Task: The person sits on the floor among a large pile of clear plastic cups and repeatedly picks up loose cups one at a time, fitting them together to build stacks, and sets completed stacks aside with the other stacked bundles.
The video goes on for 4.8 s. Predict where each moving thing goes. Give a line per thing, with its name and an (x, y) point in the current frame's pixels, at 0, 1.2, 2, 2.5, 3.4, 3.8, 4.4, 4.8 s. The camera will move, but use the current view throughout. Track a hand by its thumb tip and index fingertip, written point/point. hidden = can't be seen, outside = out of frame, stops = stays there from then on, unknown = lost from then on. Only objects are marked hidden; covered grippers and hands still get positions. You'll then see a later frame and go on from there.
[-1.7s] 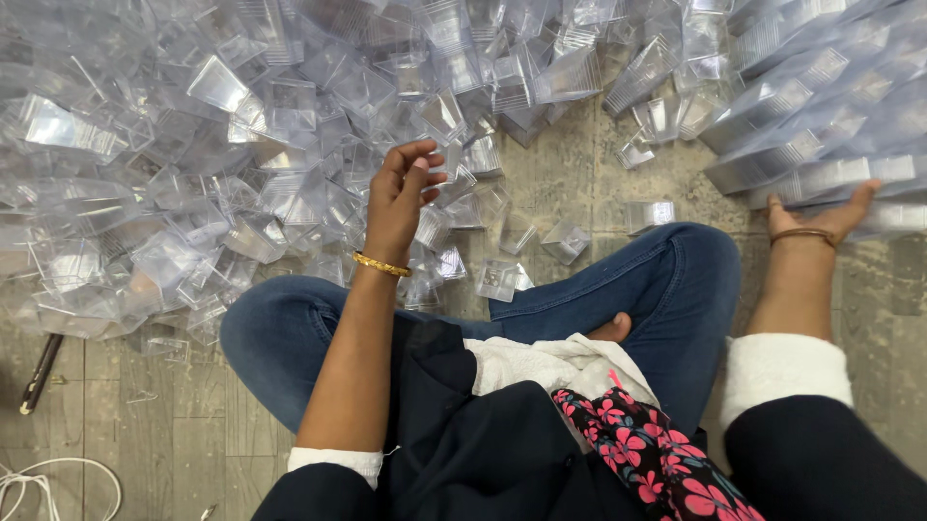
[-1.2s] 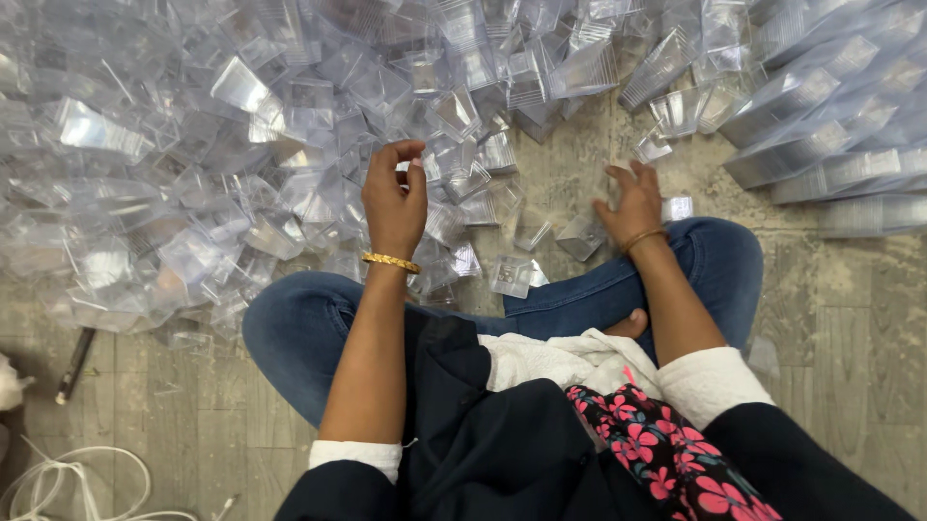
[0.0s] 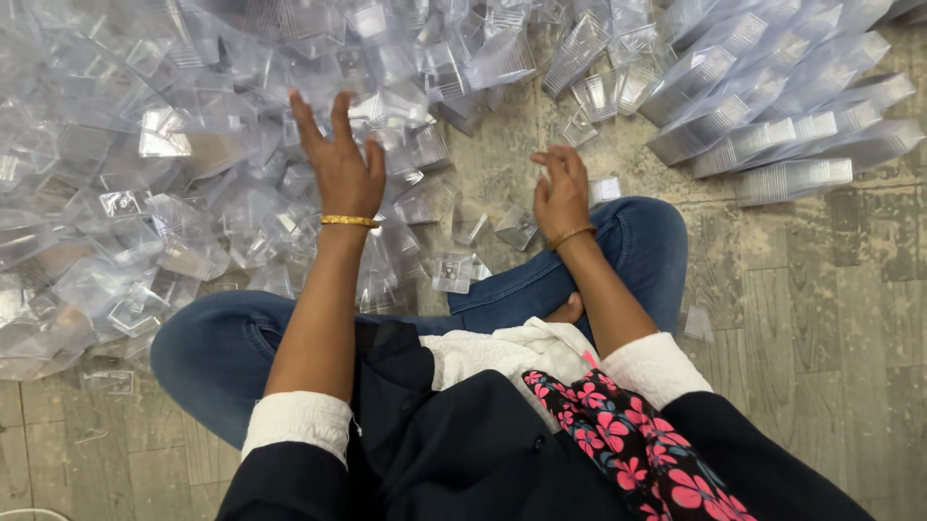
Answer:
tall stack of clear square cups: (423, 205) (446, 197) (437, 170) (417, 177) (335, 164) (394, 175) (400, 179) (435, 214)
clear plastic cup: (468, 226) hidden hidden (501, 226) (530, 182) (526, 178) (524, 186) (462, 212)
left hand: (370, 137)/(345, 88) (291, 119)/(296, 102) (440, 165)/(442, 138) (426, 152)/(422, 131) (292, 132)/(318, 134) (373, 143)/(399, 134) (387, 149)/(396, 148) (436, 178)/(452, 176)
right hand: (541, 180)/(532, 155) (460, 214)/(448, 174) (467, 198)/(452, 122) (518, 217)/(517, 211) (549, 180)/(549, 176) (550, 178)/(552, 173) (548, 185)/(553, 178) (487, 210)/(481, 198)

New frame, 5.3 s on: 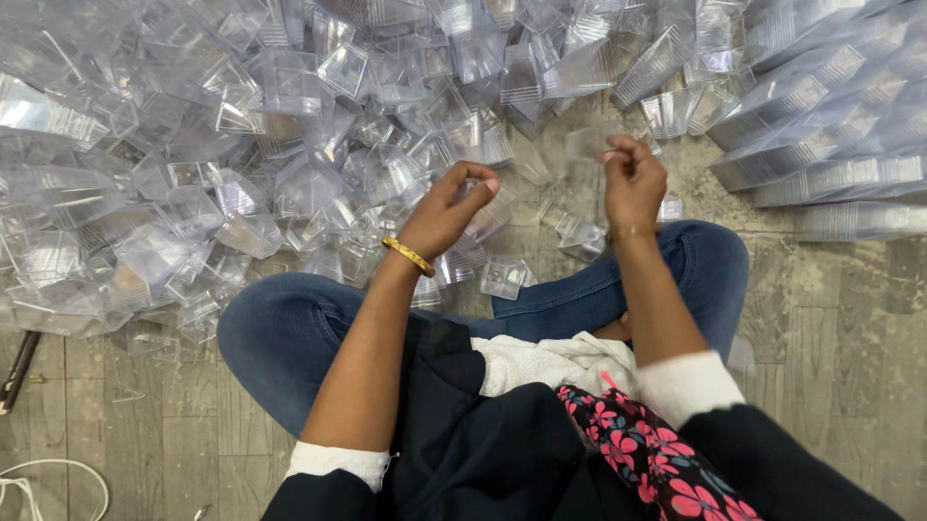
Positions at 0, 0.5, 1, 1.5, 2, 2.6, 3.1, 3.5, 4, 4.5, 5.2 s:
tall stack of clear square cups: (479, 214) (479, 214) (472, 229) (485, 210) (488, 231) (497, 243) (469, 222) (494, 239) (477, 226) (480, 237) (487, 190)
few nested clear cups: hidden hidden hidden hidden hidden hidden hidden hidden (528, 112) (564, 176) hidden
left hand: (494, 184)/(491, 176) (483, 184)/(474, 184) (485, 196)/(477, 191) (490, 184)/(486, 178) (505, 193)/(487, 181) (516, 199)/(514, 176) (469, 163)/(469, 168) (516, 201)/(514, 181) (480, 172)/(485, 166) (495, 184)/(487, 176) (454, 142)/(471, 110)
right hand: (613, 152)/(607, 136) (570, 187)/(567, 181) (533, 180)/(536, 171) (512, 165)/(511, 159) (564, 190)/(558, 180) (551, 208)/(537, 201) (571, 109)/(573, 104) (553, 203)/(545, 202) (538, 139)/(533, 128) (584, 150)/(577, 148) (525, 235)/(499, 202)

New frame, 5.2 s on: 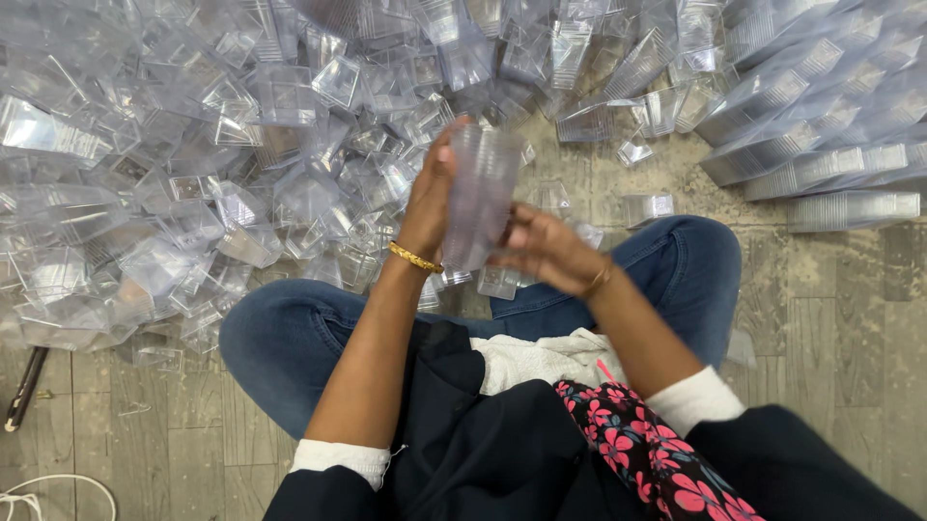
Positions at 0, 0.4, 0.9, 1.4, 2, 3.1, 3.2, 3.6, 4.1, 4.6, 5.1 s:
tall stack of clear square cups: (479, 195) (453, 184) (495, 221) (494, 232) (468, 211) (469, 168) (470, 170) (438, 161) (438, 185) (485, 228) (546, 233)
left hand: (445, 150)/(461, 118) (410, 142)/(456, 128) (444, 161)/(494, 150) (478, 180)/(501, 181) (436, 155)/(458, 143) (474, 190)/(412, 105) (475, 189)/(412, 103) (393, 147)/(384, 101) (395, 144)/(418, 110) (478, 171)/(494, 152) (496, 186)/(499, 161)
right hand: (519, 238)/(493, 207) (476, 267)/(498, 189) (477, 306)/(503, 175) (547, 196)/(537, 180) (499, 290)/(494, 282) (497, 257)/(527, 197) (497, 250)/(523, 186) (555, 240)/(570, 211) (543, 238)/(540, 223) (539, 163)/(533, 157) (543, 265)/(567, 198)

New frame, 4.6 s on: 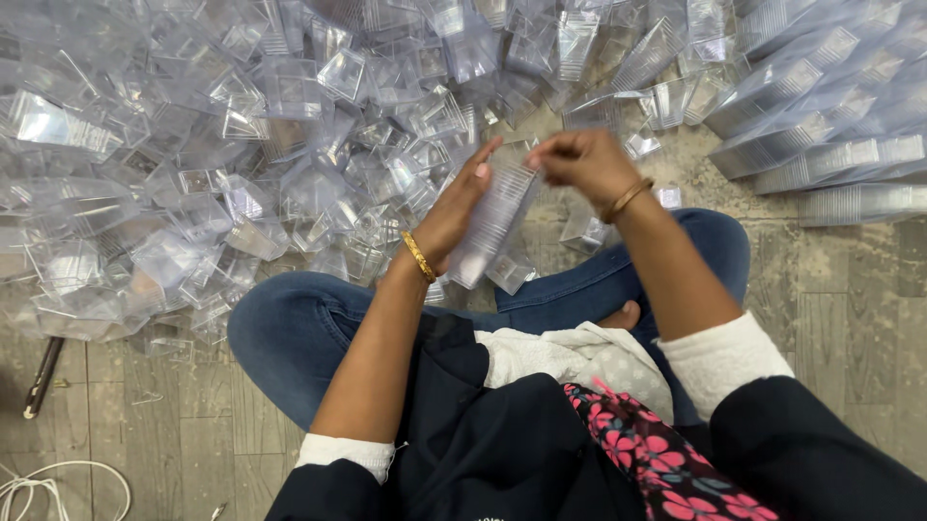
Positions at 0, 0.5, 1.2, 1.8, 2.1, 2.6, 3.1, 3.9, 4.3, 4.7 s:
tall stack of clear square cups: (490, 221) (550, 226) (809, 164) stops
short stack of clear cups: hidden hidden (477, 137) (459, 147) (462, 160) (525, 203) (526, 192) (520, 201) (506, 206) (473, 188)
left hand: (485, 166)/(500, 146) (503, 180)/(505, 156) (476, 232)/(489, 195) (474, 158)/(444, 127) (478, 162)/(447, 124) (529, 202)/(527, 185) (518, 184)/(518, 203) (521, 192)/(514, 148) (514, 184)/(520, 169) (466, 151)/(473, 145)
right hand: (546, 157)/(540, 151) (550, 260)/(573, 192) (763, 159)/(774, 159) (626, 131)/(615, 115) (630, 114)/(650, 91) (551, 201)/(562, 139) (550, 193)/(551, 161) (564, 184)/(570, 167) (546, 217)/(540, 203) (511, 296)/(493, 279)

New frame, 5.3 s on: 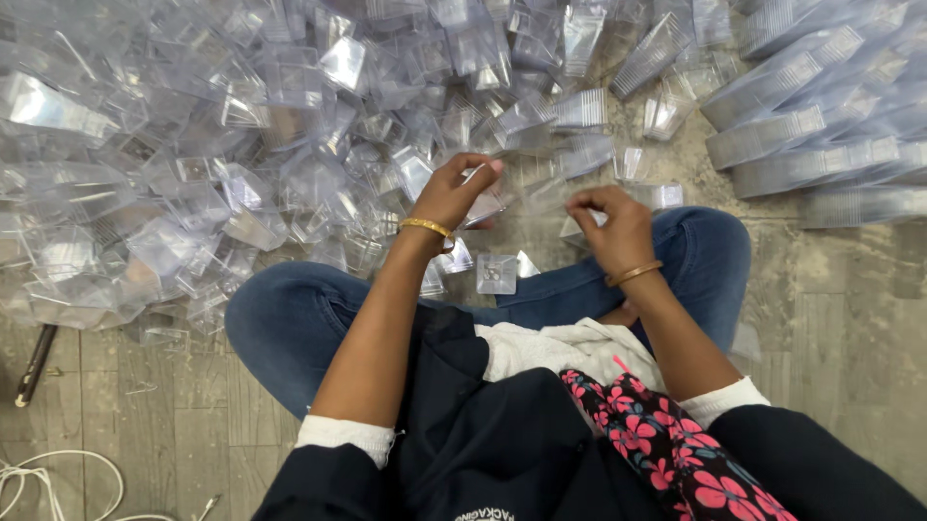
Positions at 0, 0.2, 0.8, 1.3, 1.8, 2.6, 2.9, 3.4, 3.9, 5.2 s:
short stack of clear cups: (485, 200) (498, 216) (479, 195) (474, 201) (486, 214) (484, 196) (487, 196) (480, 206) (493, 218) (488, 223)
few nested clear cups: (584, 153) (584, 153) (584, 153) (584, 153) (584, 153) (580, 153) (554, 175) (552, 195) hidden hidden
clear plastic cup: (629, 162) (629, 162) (629, 162) (629, 162) (629, 162) (629, 162) (629, 162) (629, 162) (629, 162) (583, 169)
left hand: (498, 168)/(496, 164) (509, 186)/(516, 188) (485, 193)/(486, 156) (473, 185)/(475, 149) (496, 194)/(506, 166) (490, 169)/(482, 164) (487, 165)/(476, 162) (487, 169)/(474, 162) (499, 180)/(498, 164) (497, 178)/(490, 172)
right hand: (566, 218)/(562, 210) (541, 222)/(531, 211) (530, 195)/(512, 184) (483, 231)/(484, 211) (538, 180)/(516, 195) (542, 166)/(553, 136) (544, 193)/(567, 155) (567, 204)/(572, 179) (574, 194)/(575, 173) (591, 164)/(586, 164)

